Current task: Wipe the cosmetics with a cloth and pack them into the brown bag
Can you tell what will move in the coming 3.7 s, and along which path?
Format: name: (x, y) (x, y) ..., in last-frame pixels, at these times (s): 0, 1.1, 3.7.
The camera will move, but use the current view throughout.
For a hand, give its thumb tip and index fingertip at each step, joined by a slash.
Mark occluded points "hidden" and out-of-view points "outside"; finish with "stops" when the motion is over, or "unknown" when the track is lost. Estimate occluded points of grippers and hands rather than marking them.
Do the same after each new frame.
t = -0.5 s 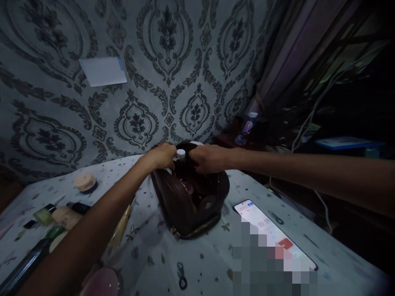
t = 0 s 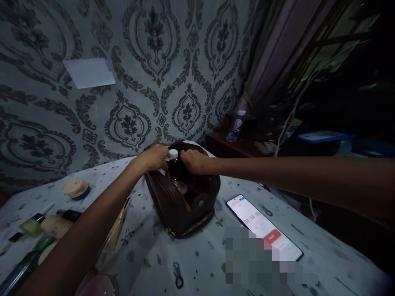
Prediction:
small dark bottle with white cap: (173, 157) (174, 156) (192, 175)

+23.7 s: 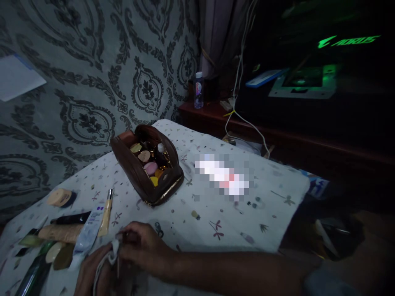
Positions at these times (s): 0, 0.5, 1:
reddish lip gloss tube: (119, 248) (124, 241) (115, 247)
right hand: (106, 258)/(113, 241) (117, 238)/(126, 224) (109, 260)/(118, 248)

